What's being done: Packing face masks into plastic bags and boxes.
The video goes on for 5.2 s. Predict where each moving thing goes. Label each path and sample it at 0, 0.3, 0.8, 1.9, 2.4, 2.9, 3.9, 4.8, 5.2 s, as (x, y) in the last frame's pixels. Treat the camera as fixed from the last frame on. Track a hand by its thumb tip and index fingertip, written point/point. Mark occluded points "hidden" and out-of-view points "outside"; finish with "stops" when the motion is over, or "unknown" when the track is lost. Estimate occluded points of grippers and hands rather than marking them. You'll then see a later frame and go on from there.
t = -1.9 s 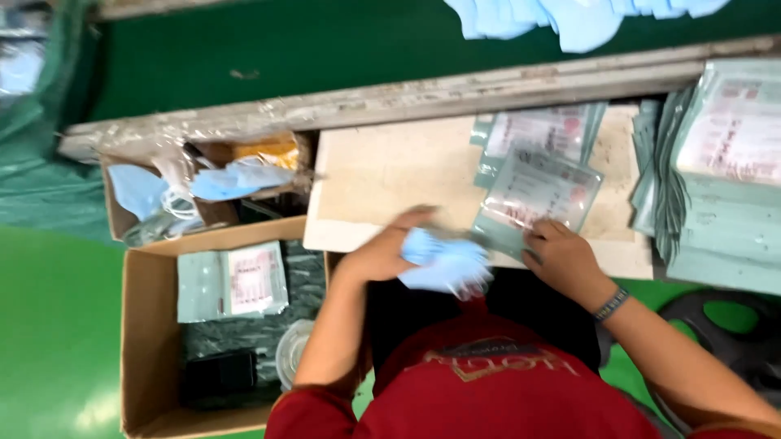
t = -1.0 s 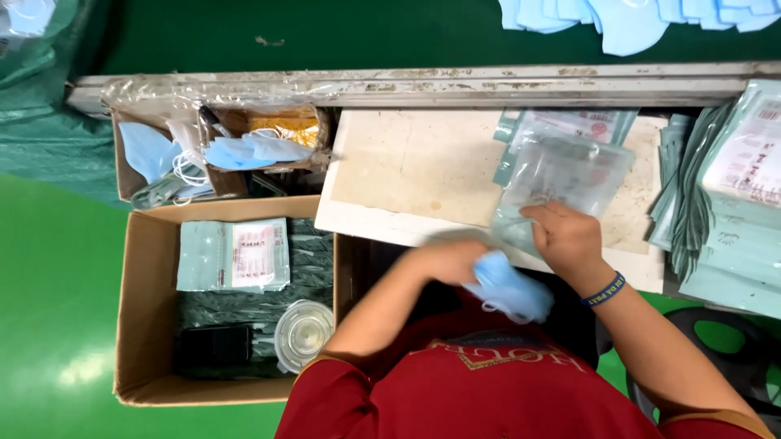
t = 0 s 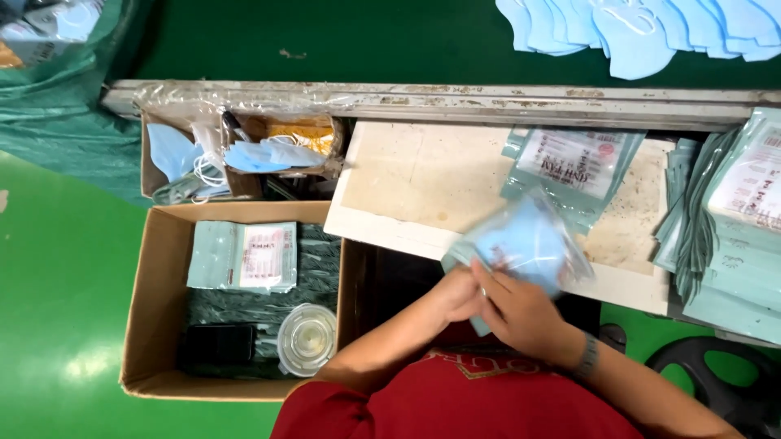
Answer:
stack of blue face masks: (525, 244) (517, 273) (530, 291) outside hidden hidden hidden hidden hidden
printed plastic mask bag: (522, 246) (517, 271) (530, 281) outside hidden hidden hidden hidden hidden
stack of blue face masks: (580, 24) (580, 24) (580, 24) (601, 2) outside (482, 181) (482, 235) (486, 217) (515, 208)
left hand: (500, 257)/(517, 247) (507, 293)/(515, 284) (516, 268)/(520, 236) (465, 57)/(444, 45) (580, 15)/outside (464, 199)/(466, 157) (472, 228)/(475, 200) (472, 213)/(477, 189) (485, 230)/(483, 190)
right hand: (490, 296)/(481, 264) (528, 286)/(515, 259) (535, 265)/(532, 253) (633, 51)/(655, 30) (601, 33)/(629, 14) (512, 221)/(506, 162) (491, 228)/(491, 205) (495, 229)/(496, 190) (504, 223)/(497, 203)

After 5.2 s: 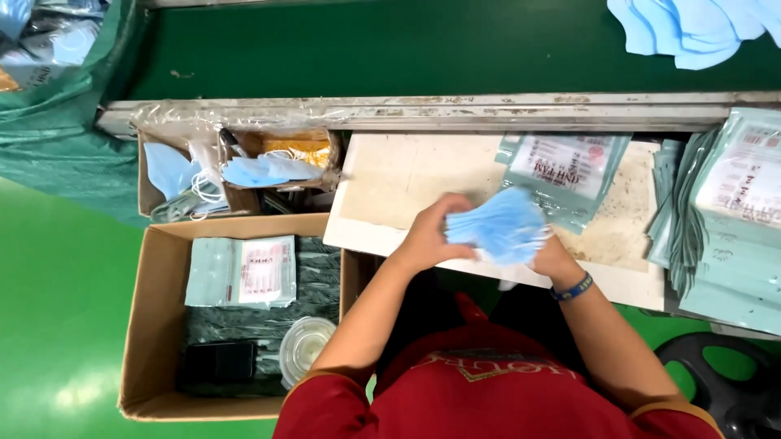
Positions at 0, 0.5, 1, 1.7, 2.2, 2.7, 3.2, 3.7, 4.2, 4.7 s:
stack of blue face masks: (500, 227) (441, 244) (511, 291) (488, 201) (526, 215) (527, 289) (528, 286) (527, 265) outside (21, 50)
printed plastic mask bag: (559, 173) (552, 175) (537, 181) (546, 191) (521, 212) (529, 282) (528, 279) (527, 258) (65, 3) (22, 53)
stack of blue face masks: hidden hidden hidden (546, 32) (546, 32) (546, 32) (546, 32) (546, 32) (546, 32) outside
left hand: (474, 247)/(470, 208) (437, 261)/(438, 246) (511, 287)/(510, 262) (486, 210)/(486, 199) (493, 229)/(509, 217) (500, 250)/(489, 223) (504, 266)/(503, 252) (497, 247)/(497, 237) (131, 89)/(147, 97) (451, 51)/(424, 63)
right hand: (493, 239)/(486, 219) (544, 221)/(538, 205) (528, 208)/(521, 195) (492, 221)/(496, 189) (487, 255)/(479, 232) (523, 250)/(523, 239) (528, 257)/(524, 245) (549, 235)/(547, 225) (577, 64)/(592, 43) (540, 54)/(569, 41)

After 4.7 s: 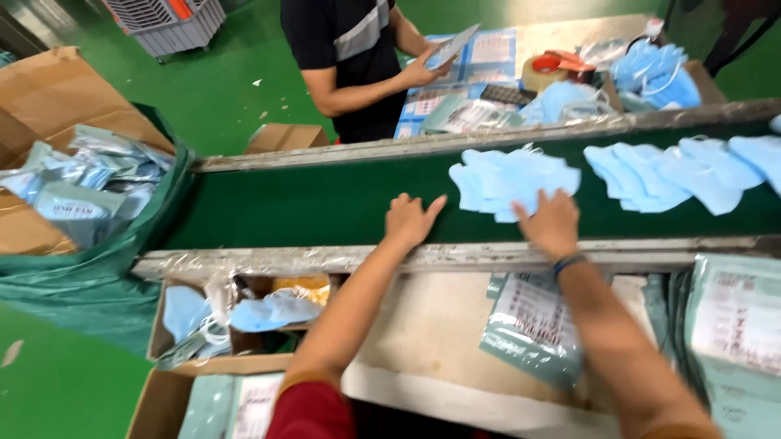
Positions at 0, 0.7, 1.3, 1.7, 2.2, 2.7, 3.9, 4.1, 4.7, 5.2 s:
stack of blue face masks: (512, 180) (479, 312) (444, 390) (463, 389) (482, 400) (490, 436) outside outside (428, 412) (445, 375)
printed plastic mask bag: (535, 323) (535, 323) (535, 323) (535, 323) (535, 323) (535, 323) (526, 327) (526, 338) (499, 355) (491, 354)
left hand: (442, 200)/(420, 206) (465, 312)/(458, 265) (456, 374)/(439, 313) (453, 371)/(446, 320) (455, 368)/(449, 335) (438, 419)/(436, 346) outside/(510, 403) outside/(512, 397) (461, 380)/(463, 365) (471, 372)/(474, 358)
right hand: (521, 203)/(545, 192) (514, 322)/(507, 264) (466, 376)/(465, 329) (473, 368)/(470, 326) (481, 384)/(470, 369) (465, 408)/(461, 396) (532, 362)/(524, 342) (522, 349)/(510, 340) (495, 372)/(491, 349) (468, 401)/(462, 360)

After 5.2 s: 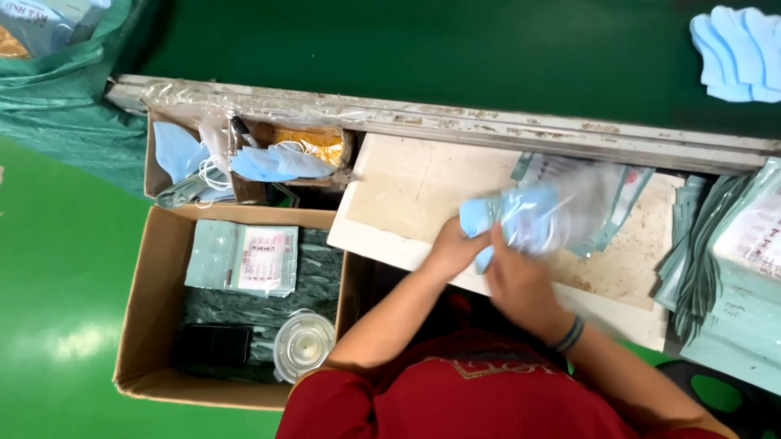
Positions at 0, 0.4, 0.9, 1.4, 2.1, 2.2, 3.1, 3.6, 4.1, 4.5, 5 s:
stack of blue face masks: (510, 222) (528, 283) (521, 304) (503, 263) hidden hidden hidden hidden hidden hidden hidden
printed plastic mask bag: (549, 213) (525, 287) (521, 297) (516, 256) hidden hidden hidden hidden hidden hidden hidden
stack of blue face masks: (738, 55) (738, 55) (738, 55) outside outside outside (568, 30) (549, 137) (478, 233) (512, 247) (464, 231)
left hand: (502, 239)/(505, 228) (521, 295)/(536, 285) (509, 281)/(502, 253) (468, 219)/(477, 206) (440, 216)/(434, 199) (440, 214)/(434, 199) (549, 48)/(503, 34) (508, 178)/(505, 121) (476, 249)/(472, 204) (478, 261)/(483, 221) (439, 245)/(445, 226)
right hand: (499, 262)/(501, 225) (504, 299)/(513, 245) (523, 275)/(527, 271) (600, 244)/(595, 233) (727, 85)/outside (774, 70)/outside (565, 74)/(570, 72) (544, 175)/(544, 125) (480, 255)/(487, 220) (496, 240)/(498, 217) (565, 218)/(567, 218)

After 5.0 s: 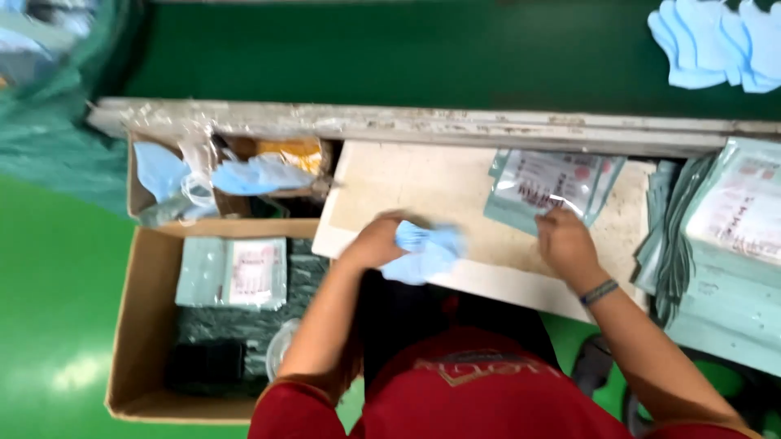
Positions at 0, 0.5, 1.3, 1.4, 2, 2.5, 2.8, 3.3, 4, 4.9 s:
stack of blue face masks: (423, 252) (503, 297) (454, 230) (467, 237) (473, 294) (461, 331) (463, 337) (474, 255) outside outside
printed plastic mask bag: (543, 189) (535, 199) (501, 214) (493, 228) (482, 284) (472, 321) (474, 323) (484, 246) outside outside
stack of blue face masks: (714, 44) (714, 44) (714, 44) (714, 44) (714, 44) hidden hidden hidden (554, 54) (515, 46)
left hand: (415, 260)/(421, 241) (507, 297)/(515, 273) (459, 233)/(463, 225) (458, 249)/(472, 241) (471, 286)/(474, 270) (482, 297)/(475, 286) (491, 298)/(484, 287) (425, 211)/(433, 191) (399, 234)/(393, 220) (502, 70)/(457, 25)
right hand: (537, 224)/(539, 224) (530, 224)/(525, 206) (465, 261)/(460, 220) (463, 278)/(452, 240) (500, 277)/(495, 262) (523, 284)/(522, 275) (531, 280)/(530, 266) (587, 245)/(579, 234) (561, 86)/(591, 69) (543, 61)/(574, 38)

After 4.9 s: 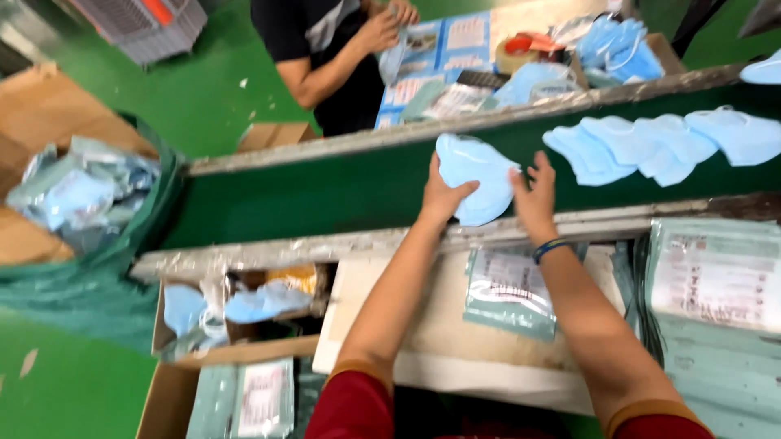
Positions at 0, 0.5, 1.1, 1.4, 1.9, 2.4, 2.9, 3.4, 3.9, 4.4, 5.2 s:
stack of blue face masks: (476, 179) (420, 318) (433, 369) (433, 368) (432, 351) (428, 381) (477, 360) (489, 352) (443, 345) (412, 385) (441, 338)
small bunch of blue face masks: hidden hidden (438, 338) (413, 339) (286, 312) (368, 329) (174, 282) (171, 311) stops
single blue face mask: hidden hidden hidden hidden hidden hidden hidden hidden (244, 313) (445, 347) (275, 255)
left hand: (477, 188)/(435, 155) (433, 318)/(421, 263) (444, 328)/(453, 311) (396, 273)/(409, 269) (251, 258)/(266, 251) (349, 260)/(362, 267) (121, 257)/(129, 249) (191, 255)/(177, 240) (247, 291)/(247, 282) (414, 395)/(436, 371) (291, 292)/(282, 276)
right hand: (512, 178)/(534, 159) (468, 309)/(461, 294) (474, 344)/(460, 329) (467, 340)/(452, 329) (474, 333)/(461, 317) (473, 363)/(464, 345) (523, 343)/(518, 333) (535, 340)/(528, 328) (489, 326)/(484, 317) (481, 338)/(464, 327) (475, 332)/(466, 318)

